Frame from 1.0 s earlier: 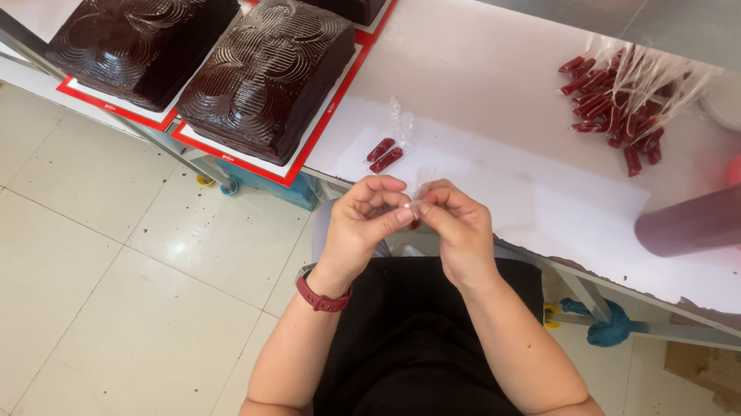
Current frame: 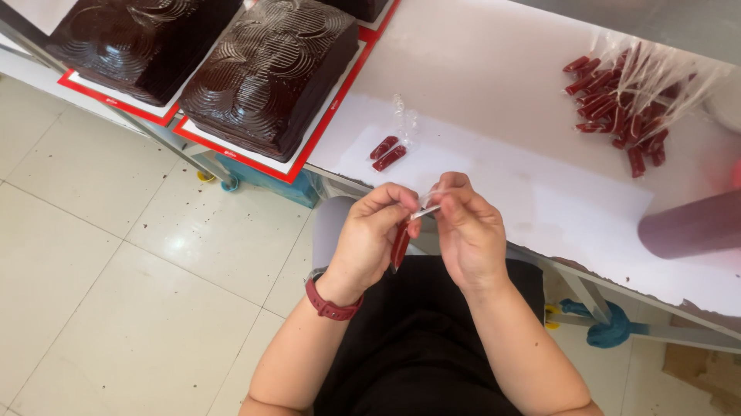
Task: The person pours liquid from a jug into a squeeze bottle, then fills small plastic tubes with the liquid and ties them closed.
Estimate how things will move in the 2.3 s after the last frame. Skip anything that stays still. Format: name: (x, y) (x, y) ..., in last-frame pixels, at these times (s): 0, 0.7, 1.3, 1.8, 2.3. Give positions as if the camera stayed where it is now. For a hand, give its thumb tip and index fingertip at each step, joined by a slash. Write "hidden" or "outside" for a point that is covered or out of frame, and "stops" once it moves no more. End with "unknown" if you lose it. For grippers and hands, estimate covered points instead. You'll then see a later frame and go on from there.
small plastic tube of red liquid: (402, 239) (426, 234) (581, 165) hidden hidden
left hand: (406, 202)/(411, 202) (431, 229)/(433, 233) (436, 217)/(435, 191) (328, 173)/(329, 151) (353, 176)/(368, 160)
right hand: (448, 200)/(440, 202) (477, 187)/(469, 196) (680, 72)/(674, 80) (418, 130)/(436, 146) (400, 143)/(398, 140)

